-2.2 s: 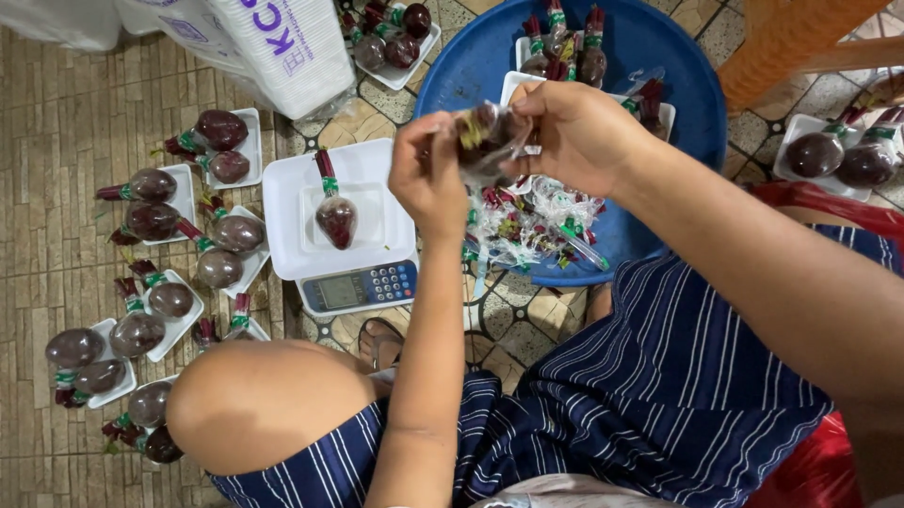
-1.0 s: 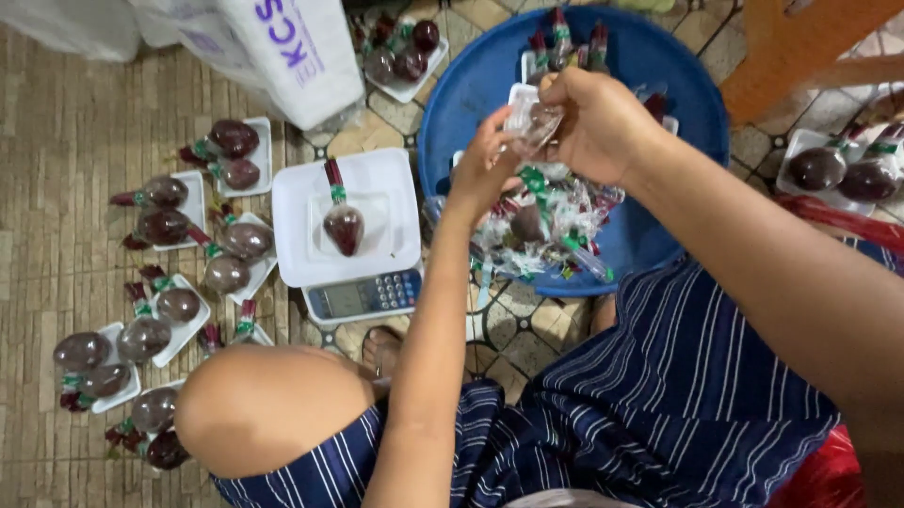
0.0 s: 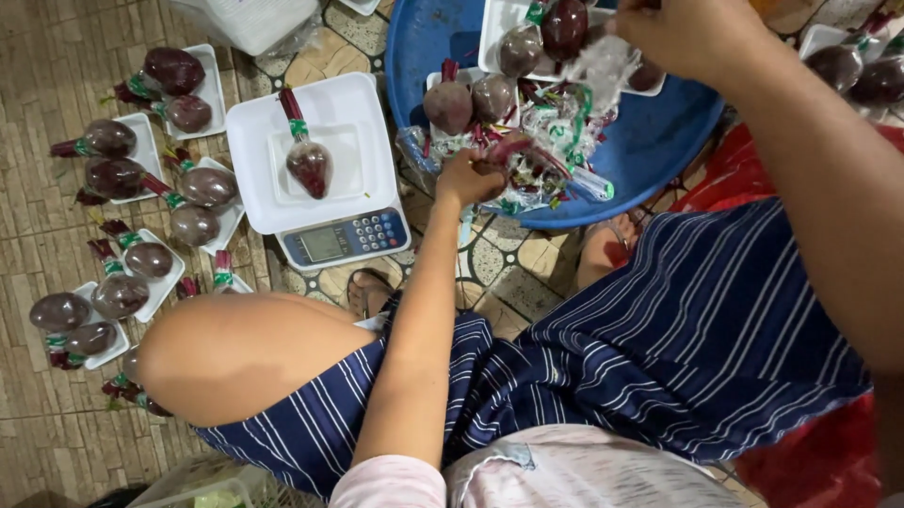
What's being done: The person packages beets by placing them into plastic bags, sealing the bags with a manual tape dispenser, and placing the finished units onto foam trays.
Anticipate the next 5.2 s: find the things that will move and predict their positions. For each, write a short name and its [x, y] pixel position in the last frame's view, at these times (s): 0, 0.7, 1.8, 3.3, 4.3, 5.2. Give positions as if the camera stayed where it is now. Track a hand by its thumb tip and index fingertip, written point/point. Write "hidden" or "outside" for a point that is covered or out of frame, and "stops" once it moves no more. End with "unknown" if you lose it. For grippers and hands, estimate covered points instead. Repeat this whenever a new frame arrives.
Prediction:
small beet with short red stems: [489, 169] [507, 158] [495, 231] [527, 148] [546, 171] [383, 165]
clear utility knife with green end: [586, 181] hidden [637, 184] [619, 257] [612, 214] [564, 209]
crumpled clear plastic wrap: [600, 71] [582, 118] hidden hidden hidden hidden
left hand: [507, 179]/[482, 163] [500, 113]/[518, 122] [504, 182]/[535, 174] [531, 103]/[539, 70] [565, 118]/[566, 107] [349, 123]/[352, 120]
right hand: [621, 33]/[630, 39] [576, 192]/[588, 169] [600, 155]/[598, 150] [551, 137]/[555, 69] [570, 109]/[584, 95] [550, 175]/[563, 152]

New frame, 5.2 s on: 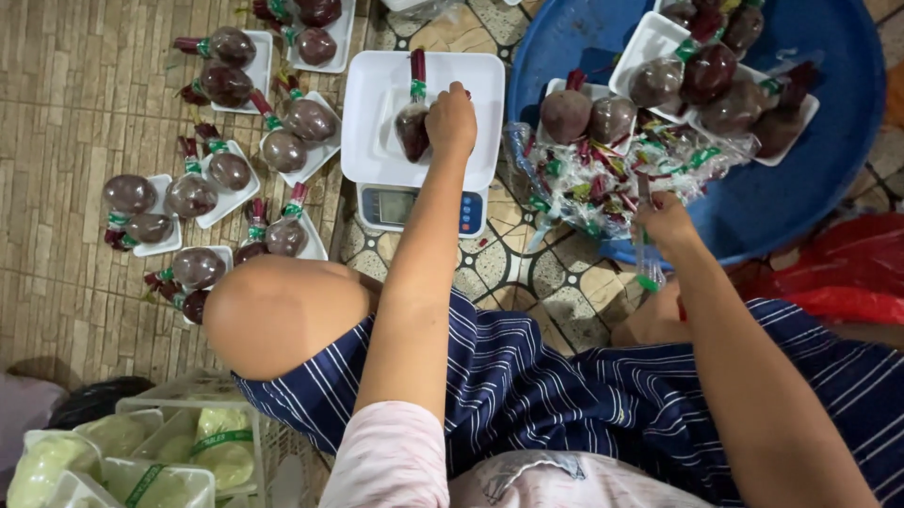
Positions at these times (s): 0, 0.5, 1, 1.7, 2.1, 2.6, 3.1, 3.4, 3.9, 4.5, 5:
small beet with short red stems: [503, 148] [442, 133] stops
large plastic-wrapped beet with long stems: [412, 128] [389, 138] [389, 111] [763, 132] [758, 197] [804, 168] [787, 174] [766, 162] [794, 135] [786, 138] [752, 162]
clear utility knife with green end: [647, 247] [630, 241] [627, 234] [647, 250] stops
green printed tape strip: [418, 89] [403, 81] [388, 73] [834, 71] [835, 150] [878, 66] [860, 76] [852, 72] [865, 56] [829, 71] [825, 75]
left hand: [460, 101]/[462, 100] [430, 86]/[403, 70] [406, 86]/[388, 92] [781, 150]/[760, 79] [800, 190]/[785, 144] [817, 236]/[808, 110] [727, 189]/[764, 113] [690, 140]/[751, 97] [776, 177]/[768, 86] [765, 181]/[758, 90] [671, 136]/[752, 100]
right hand: [637, 211]/[655, 193] [639, 217]/[647, 191] [639, 196]/[656, 180] [765, 119]/[759, 54] [778, 182]/[736, 81] [852, 91]/[819, 71] [868, 98]/[852, 94] [856, 100]/[847, 98] [858, 69]/[855, 79] [850, 79]/[839, 89] [847, 93]/[865, 97]

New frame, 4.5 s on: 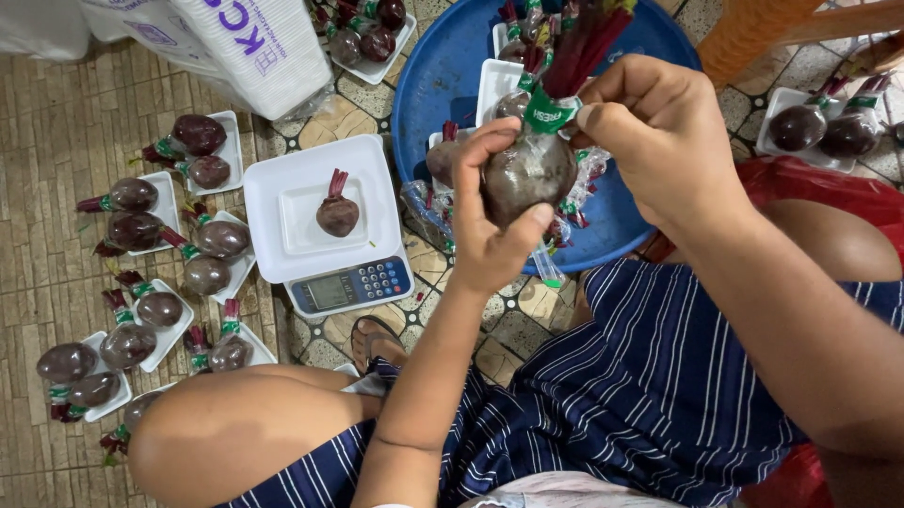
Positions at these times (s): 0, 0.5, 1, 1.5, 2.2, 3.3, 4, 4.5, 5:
large plastic-wrapped beet with long stems: [528, 179] [520, 200] [514, 193] [508, 208] [484, 219] [475, 203] [451, 177] [488, 185] [485, 201]
green printed tape strip: [551, 113] [544, 120] [532, 114] [541, 147] [538, 194] [513, 138] [574, 39] [643, 33] [610, 46]
left hand: [545, 209]/[512, 140] [468, 191]/[520, 143] [466, 182]/[504, 137] [462, 187]/[519, 161] [466, 202]/[516, 191] [454, 216]/[491, 163] [413, 161]/[478, 122] [492, 165]/[501, 149] [491, 194]/[503, 161]
right hand: [584, 107]/[579, 117] [583, 119]/[590, 122] [541, 132]/[561, 124] [578, 80]/[585, 86] [559, 154]/[549, 164] [583, 94]/[570, 100] outside outside/[782, 24] outside

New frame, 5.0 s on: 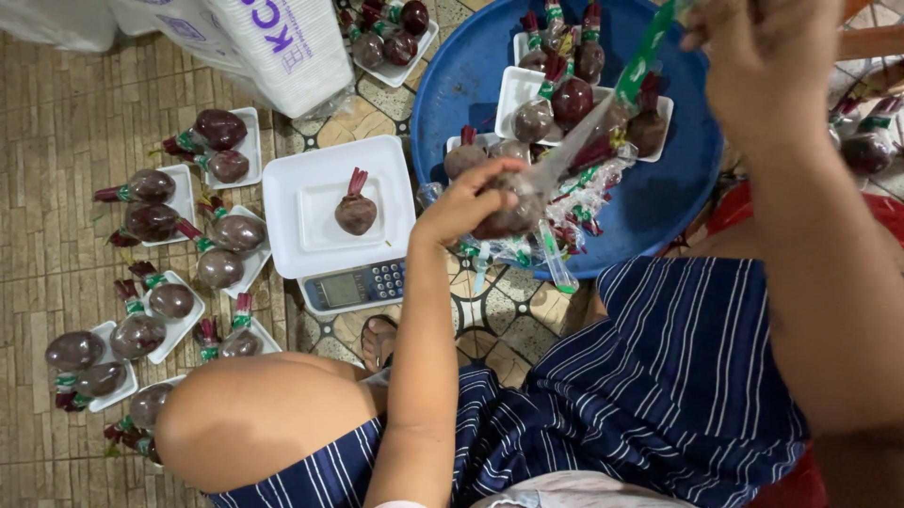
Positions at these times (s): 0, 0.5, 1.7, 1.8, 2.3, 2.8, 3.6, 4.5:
large plastic-wrapped beet with long stems: [508, 205] [550, 247] [531, 211] [526, 213] [522, 208] [532, 150] [539, 167] [533, 157]
green printed tape strip: [646, 56] [595, 98] [655, 65] [623, 60] hidden hidden hidden hidden
left hand: [515, 198]/[528, 165] [574, 225]/[586, 201] [508, 148]/[531, 156] [502, 148]/[526, 156] [499, 149]/[513, 145] [519, 152]/[523, 144] [550, 171]/[541, 118] [568, 172]/[527, 114]
right hand: outside/[686, 2] [622, 8]/[616, 32] [639, 47]/[646, 60] [647, 26]/[669, 66] [584, 116]/[571, 92] [558, 83]/[568, 76] [574, 83]/[581, 73] [560, 112]/[569, 100]

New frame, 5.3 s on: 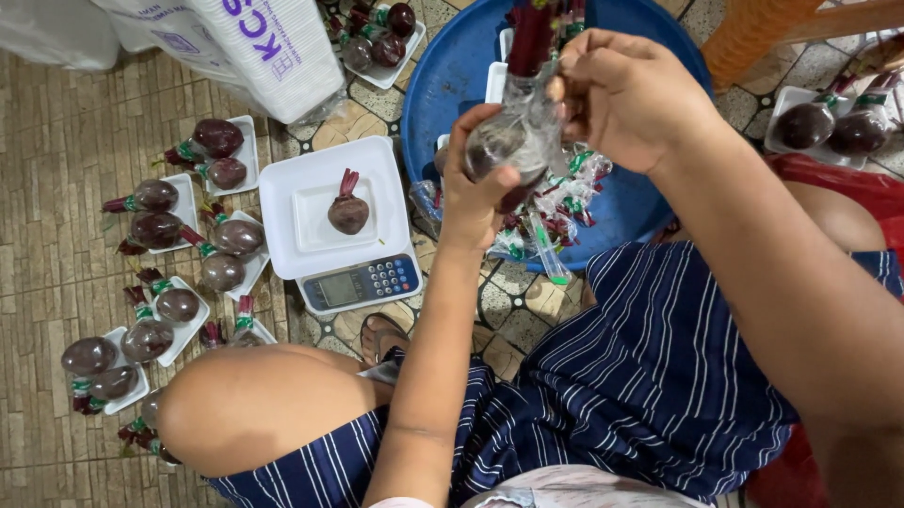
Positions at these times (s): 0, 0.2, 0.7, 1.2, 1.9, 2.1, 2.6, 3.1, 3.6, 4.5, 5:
large plastic-wrapped beet with long stems: [504, 158] [503, 161] [484, 141] [499, 149] [512, 153] [527, 152] [540, 168] [525, 178] [497, 153] [514, 154] [504, 151]
left hand: [516, 175]/[496, 114] [478, 181]/[494, 114] [519, 160]/[465, 111] [548, 163]/[477, 114] [554, 157]/[497, 118] [571, 167]/[515, 117] [573, 197]/[553, 139] [531, 212]/[544, 138] [507, 160]/[492, 114] [552, 184]/[512, 119] [548, 176]/[498, 114]
right hand: [565, 68]/[571, 70] [552, 79]/[555, 76] [546, 71]/[543, 69] [529, 82]/[531, 78] [578, 96]/[569, 92] [600, 57]/[599, 71] [602, 48]/[612, 61] [685, 83]/[599, 40] [577, 118]/[572, 120] [566, 95]/[557, 88] [532, 99]/[540, 100]

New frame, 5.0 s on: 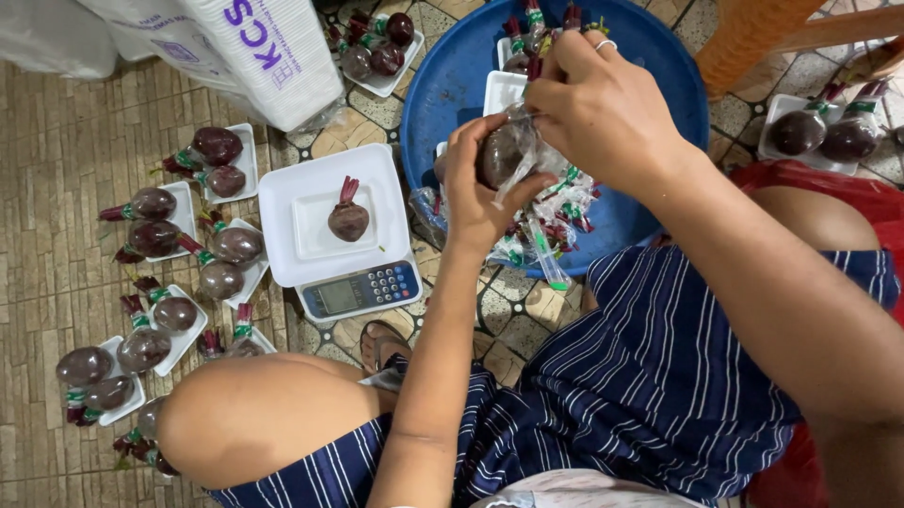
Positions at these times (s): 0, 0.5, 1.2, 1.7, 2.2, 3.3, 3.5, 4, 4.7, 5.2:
large plastic-wrapped beet with long stems: [508, 155] [506, 155] [529, 157] [509, 154] [501, 159] [505, 158] [504, 160] [488, 146] [497, 144] [490, 154]
left hand: [553, 180]/[502, 119] [543, 173]/[496, 123] [564, 185]/[525, 126] [550, 180]/[502, 115] [534, 155]/[501, 153] [456, 127]/[466, 140] [463, 153]/[504, 121] [526, 162]/[477, 123] [535, 166]/[479, 103] [463, 152]/[465, 117]
right hand: [535, 104]/[544, 105] [530, 105]/[544, 110] [572, 58]/[580, 65] [575, 50]/[570, 38] [527, 103]/[549, 110] [541, 72]/[528, 76] [549, 77]/[531, 75] [514, 117]/[526, 92] [538, 80]/[541, 83] [516, 160]/[500, 113]

